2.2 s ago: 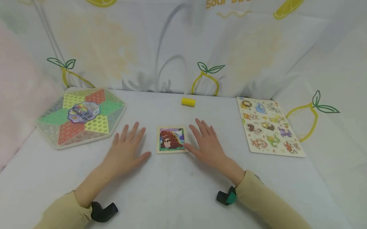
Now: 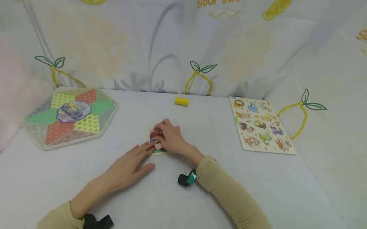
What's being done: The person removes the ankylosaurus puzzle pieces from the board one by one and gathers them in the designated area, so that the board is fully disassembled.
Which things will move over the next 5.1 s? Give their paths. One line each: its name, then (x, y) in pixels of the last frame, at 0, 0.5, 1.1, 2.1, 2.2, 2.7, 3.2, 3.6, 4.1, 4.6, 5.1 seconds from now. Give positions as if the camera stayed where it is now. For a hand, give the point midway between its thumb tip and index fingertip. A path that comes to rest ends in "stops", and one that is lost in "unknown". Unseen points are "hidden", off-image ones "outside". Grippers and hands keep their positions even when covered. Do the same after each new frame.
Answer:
small square wooden puzzle board: (162, 142) (162, 142) (162, 142) (163, 142) (161, 142) (156, 142) (151, 142) stops
red and purple corner puzzle piece: (154, 134) (155, 134) (155, 134) (165, 127) (167, 127) (162, 130) (171, 129) (175, 131) stops
right hand: (150, 135) (151, 134) (151, 133) (161, 125) (163, 125) (159, 130) (167, 127) (171, 128) stops

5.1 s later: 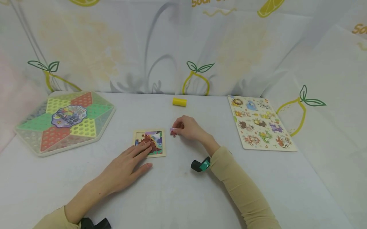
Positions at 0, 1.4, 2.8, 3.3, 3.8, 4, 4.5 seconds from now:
right hand: (170, 130) (170, 130) (147, 131) (146, 133) stops

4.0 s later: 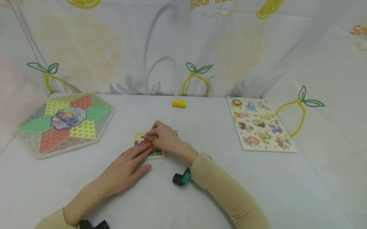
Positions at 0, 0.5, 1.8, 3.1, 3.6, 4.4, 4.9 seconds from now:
red and purple edge puzzle piece: (149, 137) (149, 137) (150, 136) (150, 136) (149, 136) (148, 136) (168, 128)
right hand: (144, 135) (145, 137) (145, 137) (144, 137) (144, 136) (143, 136) (165, 128)

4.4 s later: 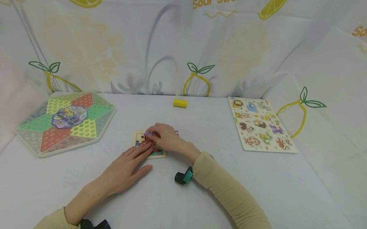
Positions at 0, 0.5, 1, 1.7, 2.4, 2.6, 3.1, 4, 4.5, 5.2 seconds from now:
red and purple edge puzzle piece: (149, 135) (169, 128) (187, 127) (186, 131) stops
right hand: (144, 136) (166, 128) (184, 126) (185, 129) (184, 129) (183, 130) (184, 130) (183, 130) (161, 129) (152, 137)

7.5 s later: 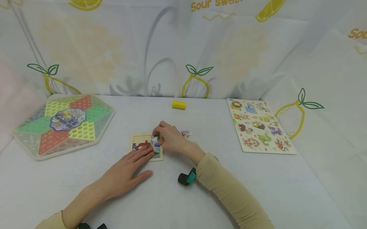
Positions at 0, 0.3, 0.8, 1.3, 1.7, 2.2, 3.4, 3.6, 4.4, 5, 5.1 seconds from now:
purple and green corner puzzle piece: (155, 138) (156, 138) (155, 137) (156, 134) (157, 130) (191, 122) (195, 133) stops
right hand: (151, 140) (151, 140) (151, 139) (149, 138) (151, 132) (185, 120) (192, 131) stops

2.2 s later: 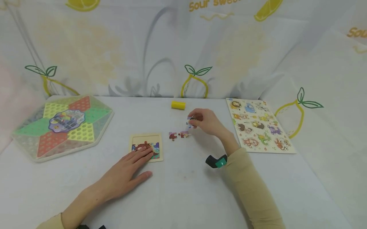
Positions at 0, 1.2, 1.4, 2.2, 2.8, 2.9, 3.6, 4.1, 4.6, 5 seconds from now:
purple and green corner puzzle piece: (190, 122) (194, 133) stops
right hand: (184, 121) (191, 132) (191, 132) (191, 131) (191, 132) (191, 132) (181, 127) (133, 140) (129, 150) (130, 149)

